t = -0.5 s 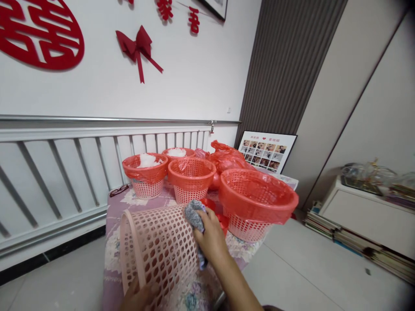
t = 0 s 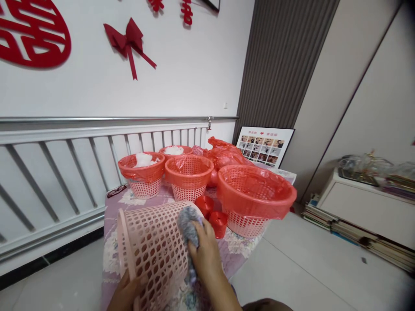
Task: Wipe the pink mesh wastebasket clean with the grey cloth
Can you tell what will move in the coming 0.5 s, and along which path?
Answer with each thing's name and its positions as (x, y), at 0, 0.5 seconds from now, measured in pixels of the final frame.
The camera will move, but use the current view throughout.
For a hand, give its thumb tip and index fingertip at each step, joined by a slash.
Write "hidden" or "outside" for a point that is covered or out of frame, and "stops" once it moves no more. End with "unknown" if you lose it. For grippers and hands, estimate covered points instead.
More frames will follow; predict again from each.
grey cloth: (189, 228) (170, 247)
right hand: (195, 242)/(189, 222) (173, 272)/(171, 246)

